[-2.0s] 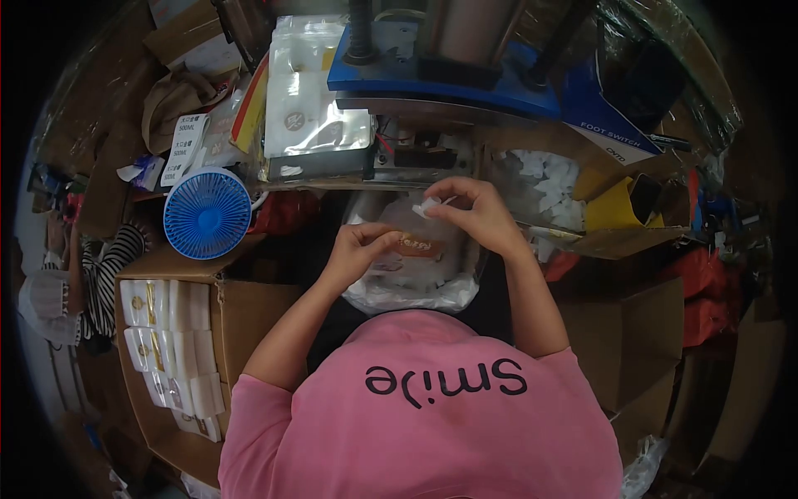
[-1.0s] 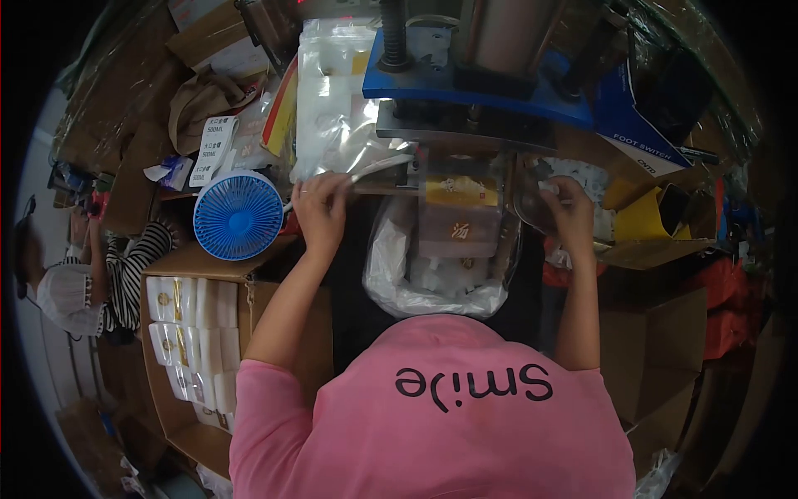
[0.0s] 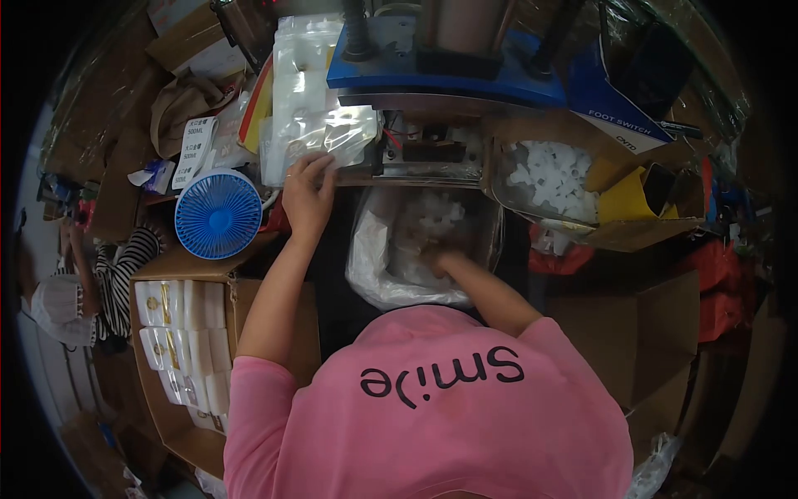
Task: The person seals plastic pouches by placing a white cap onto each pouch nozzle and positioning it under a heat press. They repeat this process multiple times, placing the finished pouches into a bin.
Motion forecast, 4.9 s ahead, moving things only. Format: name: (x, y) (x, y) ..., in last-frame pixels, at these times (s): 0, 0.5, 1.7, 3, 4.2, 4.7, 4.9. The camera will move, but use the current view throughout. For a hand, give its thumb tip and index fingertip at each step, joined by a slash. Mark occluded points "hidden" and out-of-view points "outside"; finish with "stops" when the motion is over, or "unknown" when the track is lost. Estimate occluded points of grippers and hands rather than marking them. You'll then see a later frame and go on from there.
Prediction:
clear pouch with gold print: (324, 135) (385, 185) (441, 183) hidden hidden hidden hidden
clear pouch with gold print: hidden hidden (315, 116) (428, 194) hidden hidden hidden
clear pouch with gold print: hidden hidden hidden (314, 111) (437, 205) (437, 189) (437, 189)
clear pouch with gold print: hidden hidden hidden hidden (316, 115) (316, 115) (324, 138)
white plastic spout cap: (470, 185) (461, 199) hidden hidden hidden hidden hidden
white plastic spout cap: hidden hidden hidden (516, 189) (436, 138) hidden hidden
left hand: (331, 168)/(330, 158) (373, 204)/(372, 203) (349, 164)/(332, 141) (402, 152)/(399, 154) (419, 181)/(421, 190) (358, 146)/(334, 120) (333, 184)/(329, 167)
right hand: (435, 267)/(418, 251) (462, 211)/(460, 199) (522, 180)/(523, 165) (516, 196)/(521, 187) (507, 160)/(514, 151) (497, 175)/(505, 168) (507, 172)/(508, 169)

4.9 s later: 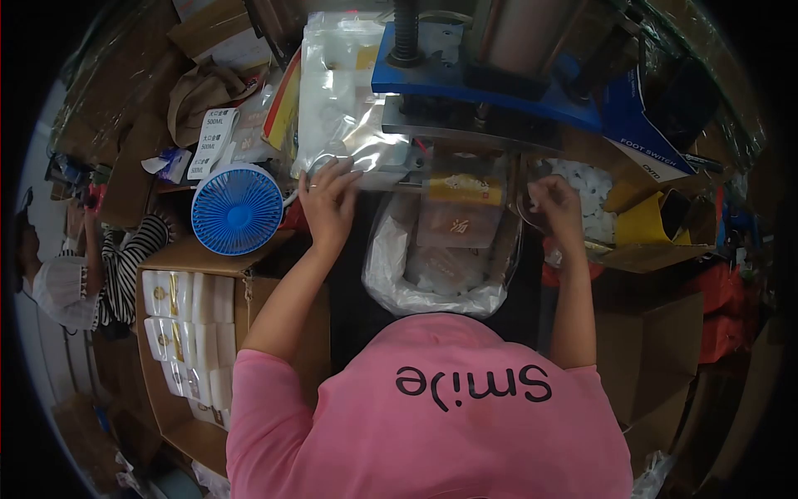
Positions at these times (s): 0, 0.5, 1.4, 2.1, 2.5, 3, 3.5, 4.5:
clear pouch with gold print: (353, 140) (448, 229) (464, 198) (464, 198) hidden hidden hidden hidden
clear pouch with gold print: hidden hidden (348, 122) (450, 222) (466, 242) (460, 214) (455, 264) (455, 264)
clear pouch with gold print: hidden hidden hidden hidden hidden hidden (343, 108) (455, 226)
white plastic spout cap: (535, 200) (473, 221) hidden (472, 182) hidden hidden hidden hidden
white plastic spout cap: hidden hidden (532, 194) (493, 215) (492, 223) (468, 148) hidden hidden
left hand: (359, 187)/(356, 170) (432, 242)/(430, 237) (388, 166)/(364, 128) (433, 235)/(430, 232) (448, 245)/(448, 241) (448, 184)/(451, 191) (388, 136)/(377, 125) (434, 232)/(432, 228)
right hand: (532, 188)/(533, 185) (473, 231)/(471, 218) (534, 200)/(536, 176) (489, 230)/(494, 209) (489, 238)/(488, 219) (513, 219)/(508, 223) (434, 299)/(437, 270) (513, 214)/(508, 197)

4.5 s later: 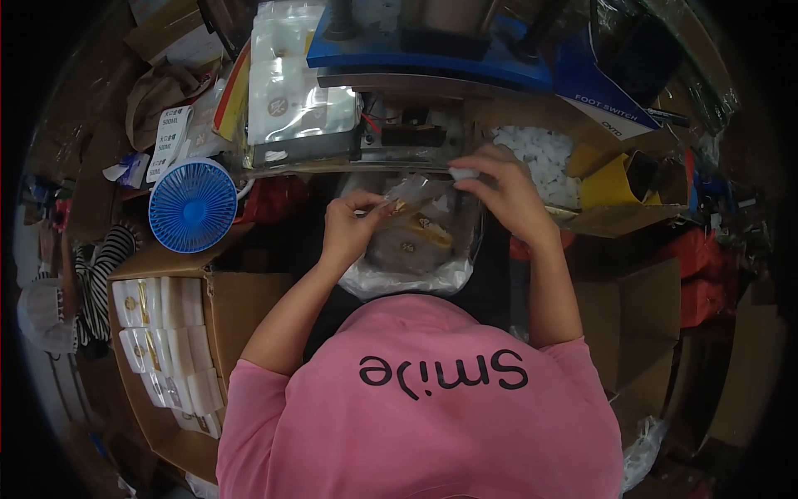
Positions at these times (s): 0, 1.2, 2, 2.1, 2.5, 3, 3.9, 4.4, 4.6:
clear pouch with gold print: (409, 200) (418, 173) hidden hidden hidden hidden hidden hidden hidden
clear pouch with gold print: (297, 102) (307, 138) (419, 189) (421, 185) (416, 175) (416, 175) hidden hidden hidden
clear pouch with gold print: hidden hidden hidden hidden (290, 105) (399, 199) (407, 181) (410, 187) (410, 187)
clear pouch with gold print: hidden hidden hidden hidden hidden hidden (289, 93) (347, 149) (377, 175)
white plastic spout cap: hidden (499, 140) (414, 120) (414, 120) (411, 134) (408, 152) hidden hidden hidden
white plastic spout cap: hidden hidden hidden hidden hidden (427, 168) (418, 140) (413, 125) (413, 125)
white plastic spout cap: hidden hidden hidden hidden hidden hidden hidden (478, 142) (433, 162)
left hand: (388, 207)/(385, 204) (310, 169)/(307, 147) (405, 164)/(406, 172) (403, 154)/(406, 161) (329, 150)/(308, 115) (376, 206)/(377, 204) (380, 142)/(378, 145) (326, 172)/(328, 165) (369, 198)/(369, 190)
right hand: (467, 181)/(460, 164) (497, 149)/(500, 139) (499, 144)/(504, 135) (514, 150)/(519, 142) (505, 153)/(503, 140) (426, 170)/(433, 156) (492, 145)/(495, 132) (483, 150)/(484, 133) (441, 165)/(447, 145)

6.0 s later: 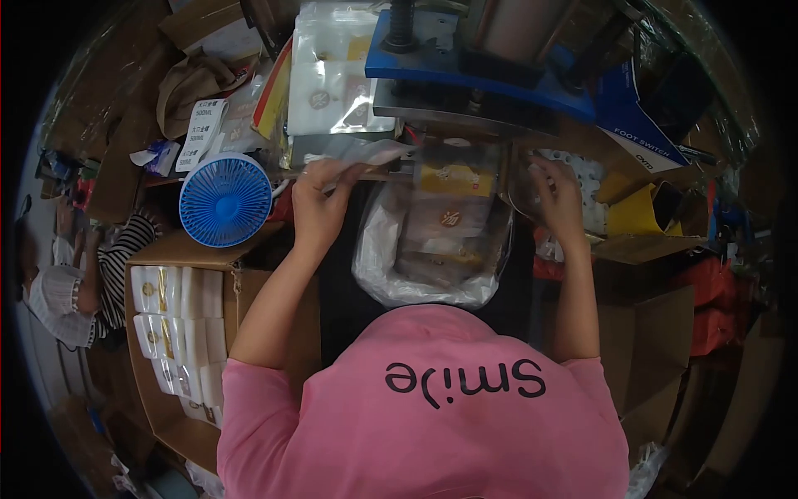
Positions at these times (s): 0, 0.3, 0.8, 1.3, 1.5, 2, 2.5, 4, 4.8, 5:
clear pouch with gold print: (364, 153) (441, 218) (460, 202) (454, 193) (454, 193) hidden hidden hidden hidden hidden
clear pouch with gold print: hidden hidden (338, 96) (349, 141) (376, 160) (444, 231) (449, 198) (446, 254) hidden hidden
clear pouch with gold print: hidden hidden hidden hidden hidden hidden hidden (333, 97) (441, 246) (455, 217)
white plastic spout cap: (536, 168) (472, 200) (458, 136) hidden hidden hidden hidden hidden hidden hidden
white plastic spout cap: hidden hidden hidden (541, 181) (521, 175) (462, 173) (455, 146) hidden hidden hidden
white plastic spout cap: hidden hidden hidden hidden hidden hidden hidden hidden (462, 202) (460, 153)
left hand: (356, 174)/(355, 168) (425, 224)/(427, 221) (446, 165)/(447, 176) (364, 172)/(354, 140) (357, 177)/(357, 172) (436, 208)/(435, 211) (437, 168)/(430, 164) (388, 126)/(378, 117) (430, 232)/(430, 231) (443, 190)/(443, 198)
right hand: (534, 177)/(535, 164) (477, 201)/(480, 182) (548, 183)/(555, 181) (539, 183)/(541, 172) (522, 178)/(530, 168) (474, 187)/(478, 173) (537, 187)/(541, 176) (545, 183)/(547, 175) (466, 210)/(460, 191) (508, 166)/(511, 150)

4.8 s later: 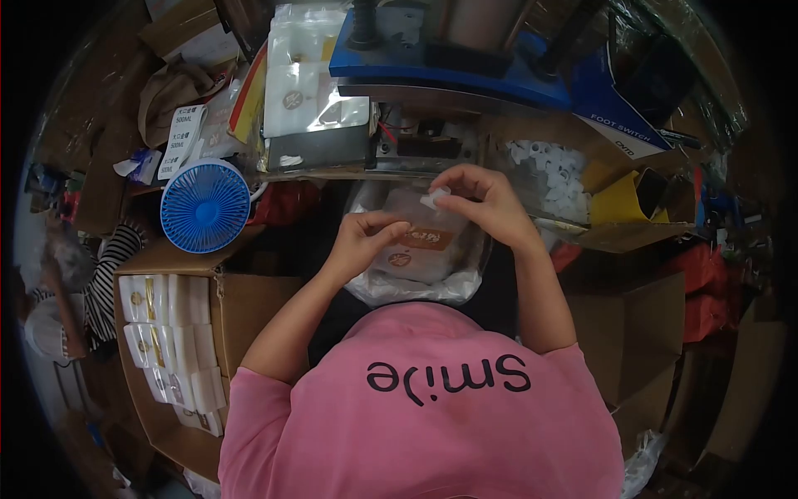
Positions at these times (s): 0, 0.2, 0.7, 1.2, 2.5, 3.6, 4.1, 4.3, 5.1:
clear pouch with gold print: (414, 242) (427, 212) (419, 190) (419, 190) hidden hidden hidden hidden hidden
clear pouch with gold print: hidden hidden (303, 98) (382, 171) (429, 187) hidden hidden hidden hidden
clear pouch with gold print: hidden hidden hidden (308, 103) (331, 146) (433, 197) (430, 183) (430, 183) hidden
clear pouch with gold print: hidden hidden hidden hidden hidden (309, 101) (326, 144) (381, 174) (430, 199)
white plastic spout cap: (435, 197) (433, 147) (431, 143) (429, 137) hidden hidden hidden hidden hidden
white plastic spout cap: hidden hidden hidden hidden hidden hidden (515, 170) (481, 163) hidden
left hand: (406, 228)/(406, 227) (417, 186)/(419, 194) (351, 126)/(337, 114) (366, 194)/(366, 190) (327, 174)/(322, 148) (418, 160)/(420, 167) (316, 167)/(315, 162) (357, 194)/(361, 188) (413, 155)/(418, 160)
right hand: (440, 205)/(434, 185) (483, 159)/(487, 142) (512, 167)/(512, 158) (480, 172)/(480, 148) (532, 170)/(530, 161) (528, 194)/(535, 187) (518, 174)/(520, 160) (488, 173)/(491, 155) (537, 179)/(543, 169)

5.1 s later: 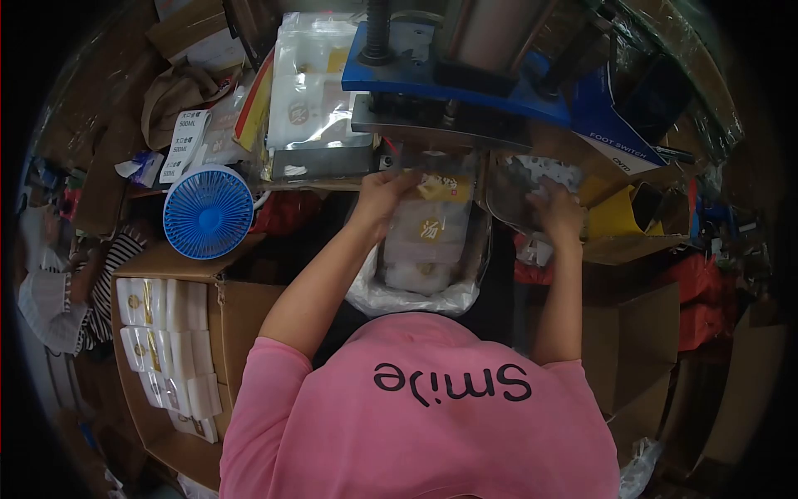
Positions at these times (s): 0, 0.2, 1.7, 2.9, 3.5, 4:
clear pouch with gold print: (431, 212) (431, 195) hidden hidden hidden hidden
clear pouch with gold print: hidden (312, 111) (430, 209) hidden hidden hidden
clear pouch with gold print: hidden hidden (313, 104) (428, 220) (431, 198) (431, 198)
clear pouch with gold print: hidden hidden hidden (315, 109) (315, 109) (389, 202)
white plastic spout cap: hidden hidden (506, 209) (438, 157) (437, 161) (436, 164)
white plastic spout cap: hidden hidden hidden hidden (516, 176) (451, 199)
left hand: (416, 169)/(421, 174) (357, 132)/(340, 106) (416, 174)/(417, 181) (419, 201)/(416, 212) (348, 158)/(327, 122) (380, 222)/(378, 218)
right hand: (535, 194)/(542, 184) (516, 187)/(520, 181) (507, 215)/(509, 202) (492, 176)/(496, 154) (512, 180)/(510, 170) (458, 205)/(455, 185)

